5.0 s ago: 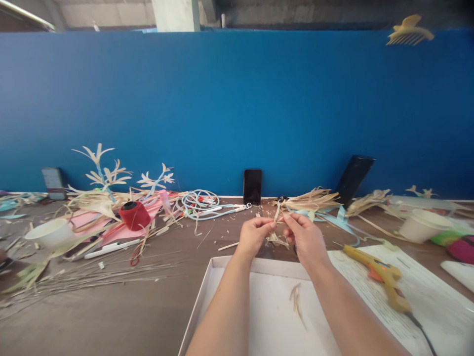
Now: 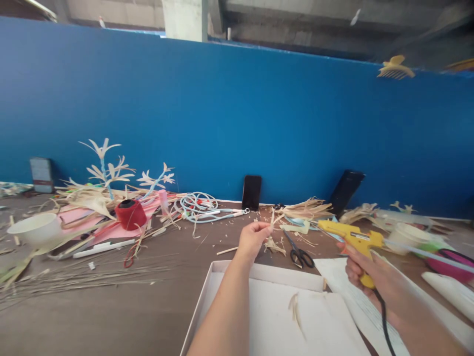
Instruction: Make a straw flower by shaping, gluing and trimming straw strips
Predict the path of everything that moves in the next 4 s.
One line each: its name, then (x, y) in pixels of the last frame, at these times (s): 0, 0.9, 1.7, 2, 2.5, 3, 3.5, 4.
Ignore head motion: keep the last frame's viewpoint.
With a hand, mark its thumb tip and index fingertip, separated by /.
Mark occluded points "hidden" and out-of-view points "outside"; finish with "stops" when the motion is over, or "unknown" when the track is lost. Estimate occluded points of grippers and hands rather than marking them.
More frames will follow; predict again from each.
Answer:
small straw flower: (273, 220) (271, 216) (269, 212) (259, 208) (263, 214) (266, 216) stops
yellow hot glue gun: (358, 243) (341, 241) (315, 241) (347, 237) (319, 239) (304, 236) stops
left hand: (274, 227)/(272, 228) (272, 223)/(271, 224) (269, 221)/(270, 221) (261, 217)/(261, 217) (264, 221)/(264, 221) (267, 222)/(266, 223) stops
right hand: (345, 247)/(341, 244) (330, 250)/(325, 252) (311, 247)/(306, 249) (334, 241)/(331, 239) (303, 246)/(305, 251) (290, 243)/(295, 257) stops

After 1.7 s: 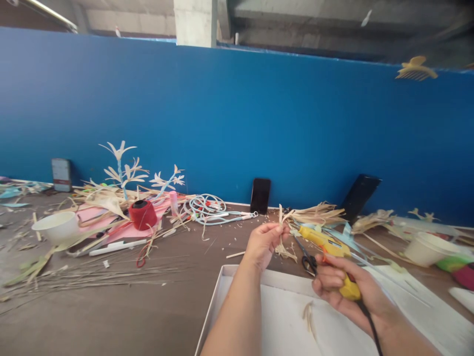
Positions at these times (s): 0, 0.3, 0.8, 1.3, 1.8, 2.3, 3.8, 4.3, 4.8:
small straw flower: (281, 218) (270, 213) (274, 219) (277, 221) stops
yellow hot glue gun: (331, 249) (366, 247) (337, 247) (320, 244) (318, 243) (319, 243) (389, 282) (383, 282) (384, 284)
left hand: (282, 227)/(282, 226) (273, 222)/(272, 222) (275, 226)/(274, 226) (278, 228)/(277, 228) stops
right hand: (327, 255)/(321, 257) (351, 250)/(348, 247) (318, 254)/(320, 259) (304, 250)/(309, 265) (303, 252)/(308, 267) (303, 251)/(307, 265) (381, 280)/(383, 278) (384, 286)/(389, 286) (325, 231)/(322, 230)

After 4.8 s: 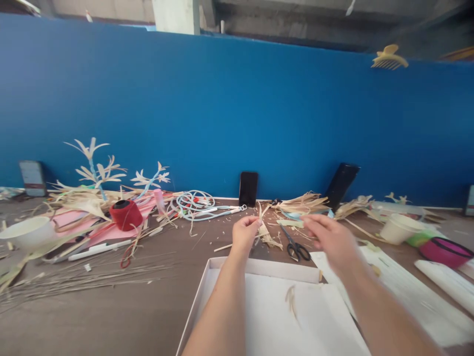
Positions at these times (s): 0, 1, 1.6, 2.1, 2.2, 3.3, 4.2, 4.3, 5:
right hand: (303, 218)/(302, 217) (266, 207)/(265, 212) (267, 210)/(266, 211) (266, 210)/(267, 212) stops

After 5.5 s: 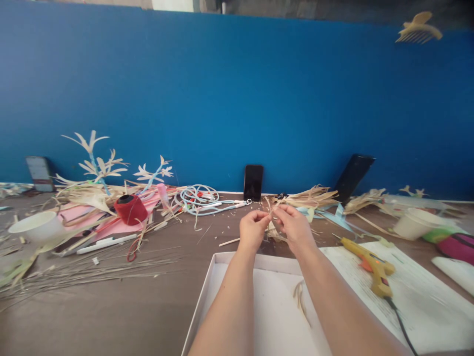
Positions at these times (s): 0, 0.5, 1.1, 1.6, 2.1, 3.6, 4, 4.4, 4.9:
small straw flower: (270, 207) (268, 206) (265, 204) (264, 205) (264, 204) (265, 208) (265, 207) (265, 207) (259, 202)
left hand: (272, 215)/(270, 218) (270, 213)/(268, 215) (268, 211)/(266, 213) (268, 212)/(266, 213) (268, 212)/(267, 213) (269, 214)/(265, 214) (269, 214)/(265, 214) (268, 213)/(265, 214) (263, 209)/(260, 210)
right hand: (273, 208)/(274, 209) (285, 204)/(285, 202) (274, 207)/(272, 201) (272, 214)/(267, 203) (273, 215)/(266, 205) (335, 270)/(333, 277) unknown

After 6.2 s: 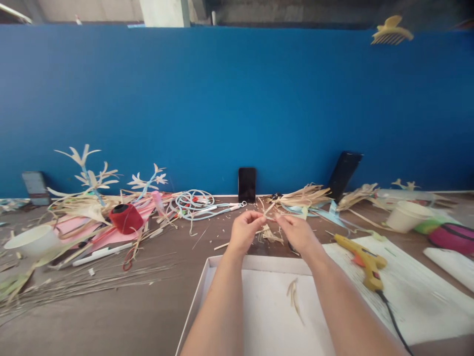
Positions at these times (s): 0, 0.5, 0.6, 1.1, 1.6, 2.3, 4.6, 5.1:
short straw petal strip: (272, 219) (272, 222) (272, 221) (276, 211) (284, 216) (274, 210) hidden hidden
right hand: (277, 213)/(272, 219) (273, 222)/(273, 227) (271, 223)/(273, 228) (277, 212)/(277, 215) (285, 207)/(285, 209) (274, 213)/(274, 212) unknown

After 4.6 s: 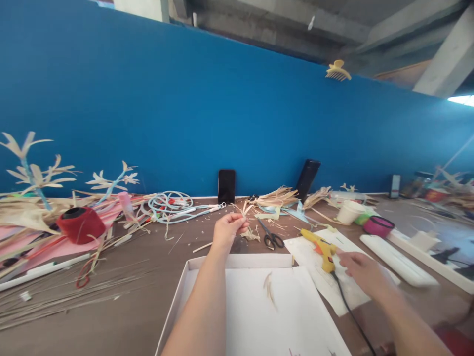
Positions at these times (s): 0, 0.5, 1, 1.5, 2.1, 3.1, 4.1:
small straw flower: (245, 210) (244, 212) (242, 211) (230, 204) (226, 205) (231, 206) (232, 206)
yellow hot glue gun: (322, 248) (324, 247) (302, 225) (272, 196) (266, 210) (260, 216) (261, 215)
left hand: (247, 217)/(243, 218) (246, 218)/(242, 218) (246, 218)/(242, 219) (233, 211)/(230, 211) (229, 211)/(226, 211) (233, 212)/(231, 212) (235, 213)/(232, 212)

